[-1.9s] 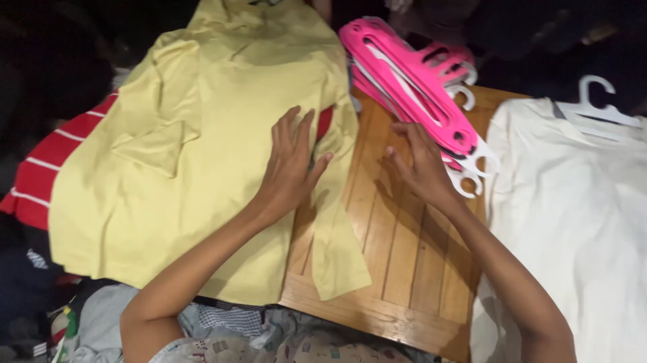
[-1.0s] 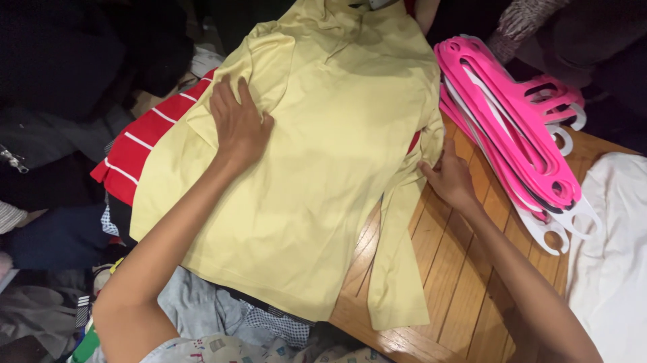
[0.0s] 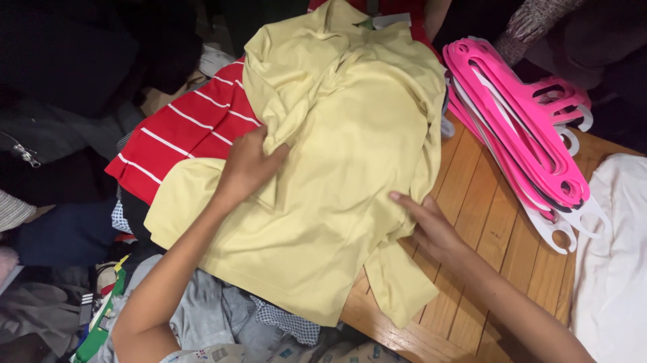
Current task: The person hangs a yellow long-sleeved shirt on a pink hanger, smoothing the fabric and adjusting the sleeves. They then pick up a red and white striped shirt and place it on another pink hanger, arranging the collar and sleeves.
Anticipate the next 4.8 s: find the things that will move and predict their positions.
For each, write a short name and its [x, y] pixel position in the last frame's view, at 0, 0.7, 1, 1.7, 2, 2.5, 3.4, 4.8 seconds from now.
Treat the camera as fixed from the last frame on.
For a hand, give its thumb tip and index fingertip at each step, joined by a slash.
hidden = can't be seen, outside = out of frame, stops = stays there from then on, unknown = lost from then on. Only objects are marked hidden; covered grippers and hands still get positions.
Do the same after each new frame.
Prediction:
yellow long-sleeved shirt: [334, 166] [383, 187] [429, 198] [475, 244] [472, 250] [484, 214] [478, 222] [510, 206]
left hand: [288, 145]/[276, 138] [373, 209]/[380, 195] [427, 228]/[424, 225] [439, 277]/[428, 276] [435, 257]/[426, 248] [433, 208]/[409, 201] [435, 222]/[432, 214] [433, 202]/[430, 206]
right hand: [398, 196]/[402, 185] [459, 212]/[453, 201] [539, 220]/[528, 210] [551, 270]/[576, 242] [487, 278]/[545, 222] [516, 215]/[528, 192] [537, 255]/[523, 256] [629, 262]/[609, 254]

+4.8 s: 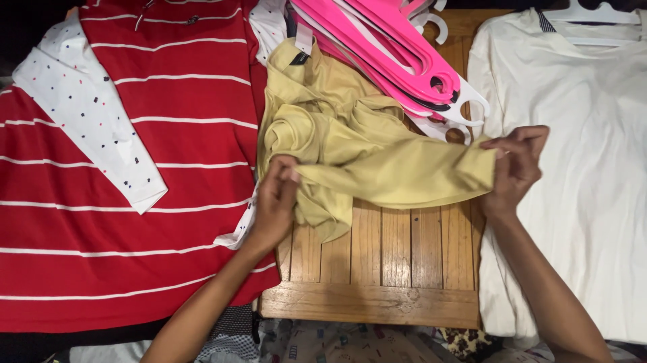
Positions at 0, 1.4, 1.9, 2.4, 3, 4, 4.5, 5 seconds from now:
yellow long-sleeved shirt: [354, 151] [348, 168] [350, 180] [345, 183] [347, 185] [353, 194] [351, 181] [350, 168]
pink plastic hanger: [384, 35] [384, 35] [384, 35] [384, 35] [369, 9] [411, 149] [387, 240] [378, 240]
left hand: [296, 171]/[299, 175] [311, 197]/[325, 195] [307, 195]/[315, 195] [310, 198]/[312, 200] [316, 200]/[310, 202] [322, 200]/[327, 198] [338, 144]/[331, 151] [331, 160]/[330, 151]
right hand: [503, 150]/[488, 145] [413, 194]/[401, 188] [408, 122]/[413, 99] [393, 32]/[406, 15] [406, 28]/[413, 8] [447, 151]/[457, 128] [410, 215]/[404, 193] [399, 220]/[399, 208]

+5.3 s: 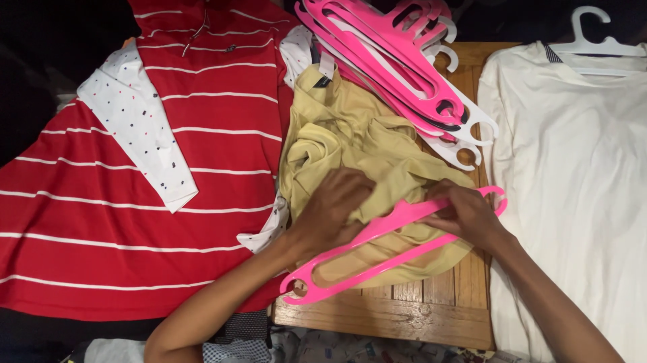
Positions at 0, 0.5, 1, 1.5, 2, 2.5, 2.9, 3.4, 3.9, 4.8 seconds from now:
yellow long-sleeved shirt: [369, 171] [364, 181] [365, 185] [375, 190] [372, 191] [355, 191] [358, 193] [360, 193] [347, 189] [354, 215]
pink plastic hanger: [396, 230] [397, 234] [399, 234] [398, 227] [397, 231] [394, 231] [393, 235] [392, 241] [391, 226] [390, 244]
left hand: [372, 217]/[370, 200] [388, 259]/[397, 243] [395, 281]/[398, 276] [382, 229]/[377, 188] [330, 189]/[335, 171] [152, 146]/[165, 96] [358, 189]/[352, 172] [357, 182]/[354, 180] [377, 227]/[371, 227] [378, 191]/[380, 192]
right hand: [420, 220]/[430, 200] [416, 217]/[429, 204] [417, 214]/[431, 203] [422, 213]/[425, 187] [422, 216]/[427, 198] [424, 210]/[422, 195] [416, 223]/[420, 200] [415, 227]/[418, 203] [420, 215]/[427, 194] [411, 226]/[418, 206]

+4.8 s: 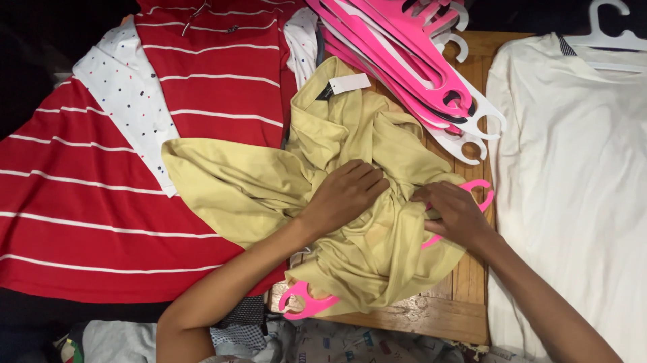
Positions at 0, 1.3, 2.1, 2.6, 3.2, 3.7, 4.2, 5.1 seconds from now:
yellow long-sleeved shirt: [354, 207] [349, 196] [358, 201] [380, 194] [379, 191] [373, 175] [370, 175] [370, 182]
pink plastic hanger: [389, 237] [395, 218] [403, 217] [421, 205] [422, 198] [430, 192] [432, 186] [432, 182]
left hand: [379, 183]/[381, 184] [403, 237]/[404, 234] [322, 183]/[325, 166] [317, 156]/[328, 134] [346, 213]/[341, 207] [306, 162]/[302, 172] [319, 179]/[311, 189] [371, 279]/[366, 284]
right hand: [411, 220]/[419, 200] [434, 199]/[437, 187] [457, 210]/[448, 177] [485, 208]/[483, 192] [470, 202]/[475, 167] [476, 190]/[483, 161] [469, 189]/[485, 161] [475, 196]/[480, 169]

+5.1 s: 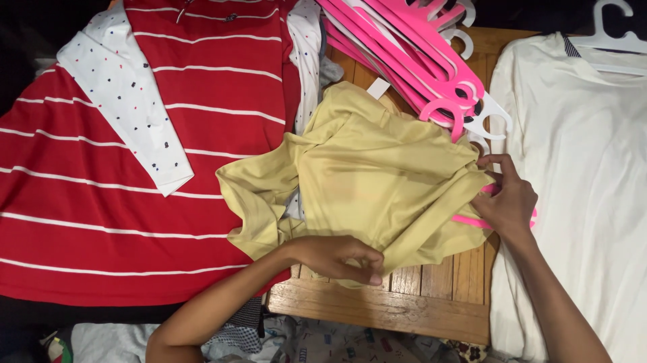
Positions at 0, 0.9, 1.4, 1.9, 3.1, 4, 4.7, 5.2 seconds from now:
yellow long-sleeved shirt: [374, 182] [372, 186] [377, 186] [378, 182] [373, 190] [374, 207] [368, 202] [379, 201]
pink plastic hanger: [435, 182] [442, 178] [447, 171] [448, 163] [443, 172] [409, 192] [418, 187] [434, 181]
left hand: [377, 283]/[371, 287] [306, 162]/[301, 181] [313, 165]/[302, 191] [341, 217]/[316, 235] [291, 153]/[281, 176] [375, 195]/[369, 195] [394, 268]/[392, 271] [353, 195]/[353, 193]
right hand: [479, 196]/[483, 168] [488, 187]/[500, 179] [489, 178]/[507, 178] [494, 179]/[508, 176] [491, 186]/[502, 180] [448, 202]/[464, 192] [470, 196]/[477, 182] [484, 187]/[491, 181]

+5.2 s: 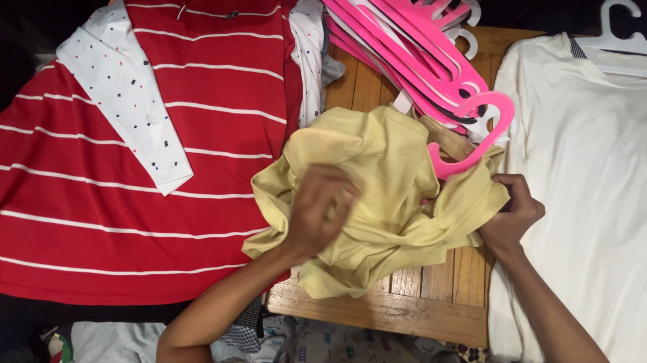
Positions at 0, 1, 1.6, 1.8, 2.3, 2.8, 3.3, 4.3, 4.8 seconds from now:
yellow long-sleeved shirt: [379, 202] [385, 197] [384, 219] [384, 219] [384, 219] [387, 209] [388, 205] [381, 215] [421, 221]
pink plastic hanger: [435, 182] [441, 173] [411, 198] [411, 199] [411, 196] [429, 186] [436, 185] [413, 188] [409, 178]
left hand: [354, 196]/[353, 194] [314, 177]/[325, 164] [370, 201]/[401, 190] [365, 189]/[383, 185] [378, 214]/[379, 204] [365, 200]/[356, 170] [299, 158]/[297, 153] [344, 183]/[341, 174] [334, 179]/[328, 161]
right hand: [485, 188]/[493, 183] [481, 184]/[498, 183] [459, 191]/[469, 197] [460, 192]/[469, 199] [463, 191]/[471, 196] [484, 190]/[493, 187] [488, 187]/[497, 186] [470, 187]/[478, 185] [609, 184]/[619, 190]

